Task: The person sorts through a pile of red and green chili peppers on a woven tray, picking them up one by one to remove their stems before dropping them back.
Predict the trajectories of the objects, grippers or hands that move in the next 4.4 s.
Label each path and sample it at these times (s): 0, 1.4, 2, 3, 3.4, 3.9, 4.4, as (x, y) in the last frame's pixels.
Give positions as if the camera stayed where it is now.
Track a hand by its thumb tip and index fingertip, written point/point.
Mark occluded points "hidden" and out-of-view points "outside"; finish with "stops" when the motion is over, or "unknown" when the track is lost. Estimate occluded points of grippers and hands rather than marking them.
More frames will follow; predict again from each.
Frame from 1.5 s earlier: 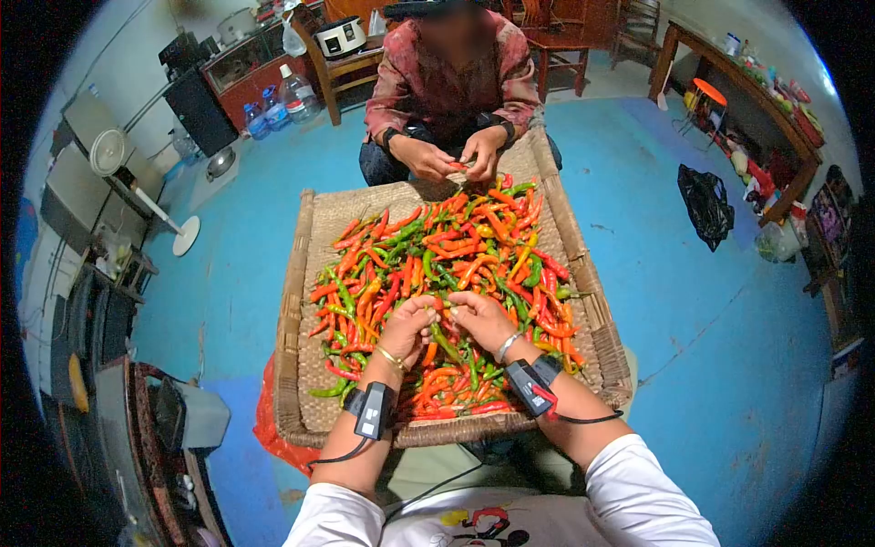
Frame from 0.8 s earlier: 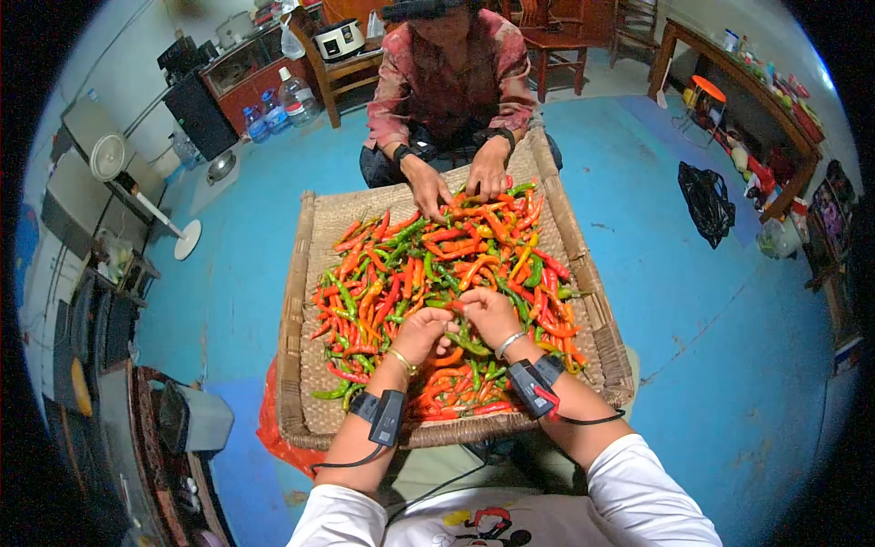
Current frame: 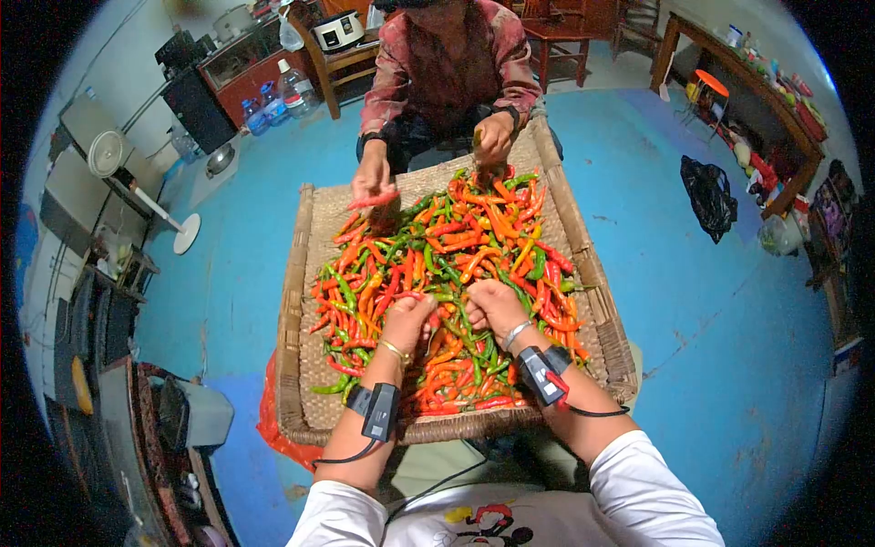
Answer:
curled orange-red chili pepper: hidden hidden (445, 321) (361, 273) stops
orange chili pepper: hidden hidden hidden hidden hidden (455, 325) (460, 352)
left hand: (432, 300)/(436, 308) (453, 343)/(448, 337) (451, 333)/(450, 326) (400, 275)/(401, 281) (463, 344)/(446, 332) (454, 331)/(456, 328) (458, 323)/(465, 326)
right hand: (471, 290)/(468, 291) (467, 300)/(465, 305) (449, 318)/(450, 319) (497, 272)/(487, 281) (477, 285)/(473, 293) (458, 307)/(459, 314) (457, 308)/(463, 318)

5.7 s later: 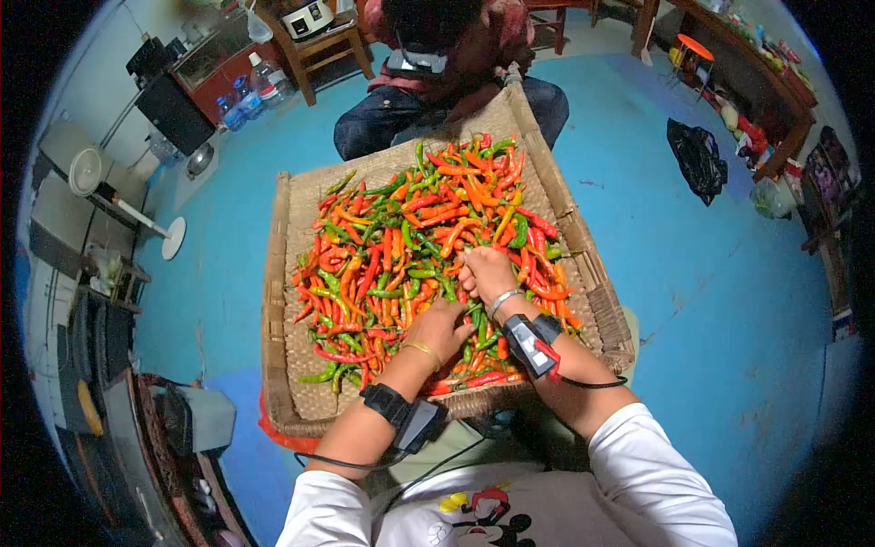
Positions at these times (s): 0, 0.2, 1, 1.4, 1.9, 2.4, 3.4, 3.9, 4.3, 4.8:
left hand: (470, 330)/(463, 308) (462, 326)/(454, 306) (428, 291)/(428, 293) (390, 273)/(396, 277) (379, 275)/(383, 276) (417, 285)/(411, 277) (331, 241)/(360, 249) (476, 322)/(465, 306) (482, 328)/(472, 315) (466, 324)/(460, 306)
right hand: (466, 250)/(462, 263) (458, 258)/(456, 268) (447, 268)/(450, 271) (433, 300)/(435, 291) (436, 283)/(433, 274) (447, 269)/(440, 274) (465, 244)/(457, 255) (457, 256)/(452, 266) stops

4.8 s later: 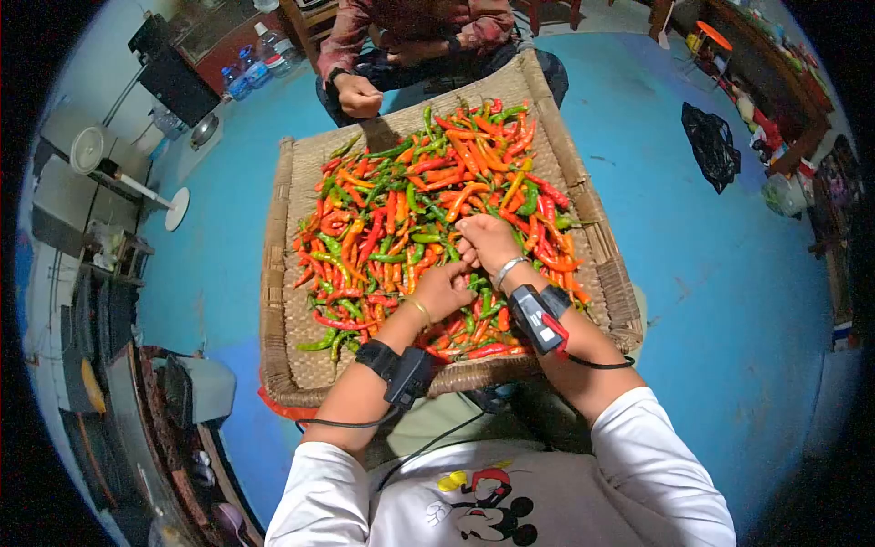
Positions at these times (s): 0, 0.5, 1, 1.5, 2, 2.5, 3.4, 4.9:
light green chili pepper: hidden (445, 260) (445, 251) (319, 201) (321, 209) stops
left hand: (470, 292)/(465, 273) (444, 256)/(451, 245) (447, 258)/(449, 258) (324, 210)/(327, 211) (397, 219)/(393, 210) (446, 235)/(446, 225) (405, 219)/(410, 218) (422, 253)/(418, 240)
right hand: (461, 223)/(457, 229) (448, 234)/(447, 240) (446, 234)/(450, 249) (453, 225)/(450, 239) (404, 286)/(408, 298) (393, 341)/(409, 352) (394, 349)/(411, 351) (428, 252)/(436, 267)

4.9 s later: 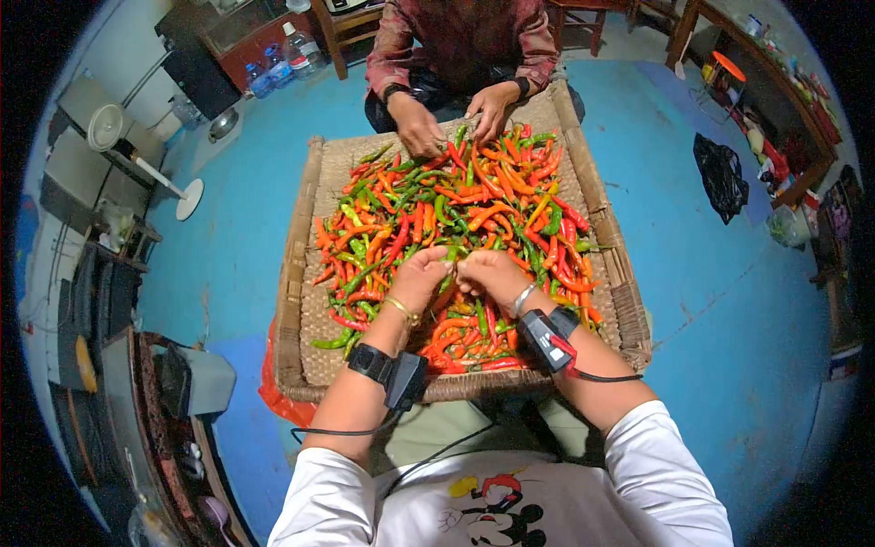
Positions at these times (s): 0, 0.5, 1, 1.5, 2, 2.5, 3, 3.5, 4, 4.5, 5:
long curved green chili pepper: (451, 257) (473, 267) (437, 237) (432, 246) (451, 275) (450, 292) (327, 176) hidden hidden hidden hidden
long red chili pepper: hidden hidden hidden hidden hidden hidden hidden hidden (458, 289) (453, 305) (456, 265)
left hand: (451, 265)/(446, 252) (471, 289)/(472, 284) (448, 258)/(447, 248) (446, 260)/(451, 255) (445, 263)/(448, 278) (456, 283)/(459, 298) (329, 189)/(349, 189) (455, 285)/(461, 285) (466, 301)/(465, 302) (458, 283)/(466, 295) (456, 291)/(453, 301)
right hand: (460, 264)/(466, 280) (477, 255)/(478, 271) (460, 268)/(456, 267) (473, 255)/(466, 257) (495, 235)/(489, 246) (490, 262)/(492, 268) (478, 274)/(481, 277) (494, 297)/(481, 291) (466, 275)/(462, 268) (460, 266)/(459, 273) (479, 239)/(473, 244)

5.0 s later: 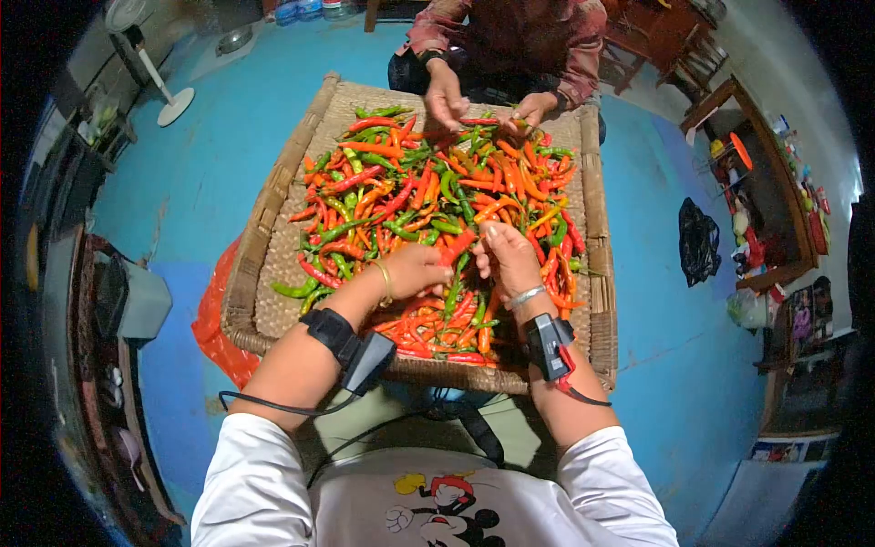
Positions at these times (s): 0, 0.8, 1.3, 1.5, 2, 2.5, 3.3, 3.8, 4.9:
tapered green chili pepper: hidden (446, 278) (429, 235) (437, 237) (442, 233) (485, 174) hidden hidden hidden
left hand: (451, 273)/(443, 282) (449, 278)/(445, 276) (446, 244)/(444, 256) (444, 241)/(444, 261) (445, 233)/(454, 251) (437, 248)/(433, 255) (431, 282)/(423, 277) (445, 261)/(445, 231) (457, 259)/(450, 285)
right hand: (494, 227)/(484, 230) (456, 264)/(457, 261) (442, 267)/(452, 259) (440, 277)/(452, 276) (445, 262)/(446, 266) (535, 207)/(534, 195) (471, 270)/(463, 260) (489, 233)/(487, 231) (475, 243)/(486, 254)

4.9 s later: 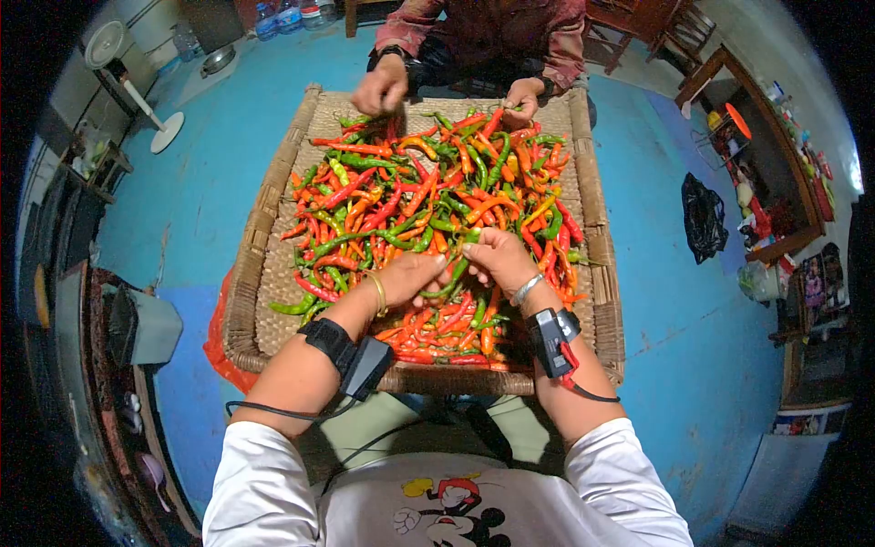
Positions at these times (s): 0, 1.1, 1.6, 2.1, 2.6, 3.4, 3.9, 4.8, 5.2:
dark green chili pepper: hidden hidden (467, 280) (442, 251) (468, 241) hidden hidden hidden hidden
hooked green chili pepper: hidden hidden hidden hidden hidden hidden (451, 260) (489, 165) hidden
left hand: (447, 264)/(444, 290) (433, 282)/(428, 275) (447, 269)/(445, 271) (415, 232)/(418, 232) (425, 242)/(424, 253) (433, 276)/(427, 269) (443, 257)/(446, 260) (435, 262)/(434, 267) (437, 270)/(437, 267)
right hand: (465, 246)/(477, 256) (502, 267)/(513, 243) (462, 269)/(463, 268) (455, 279)/(447, 234) (496, 222)/(496, 238) (475, 321)/(474, 315) (463, 226)/(467, 245) (526, 180)/(517, 188) (451, 275)/(460, 273)

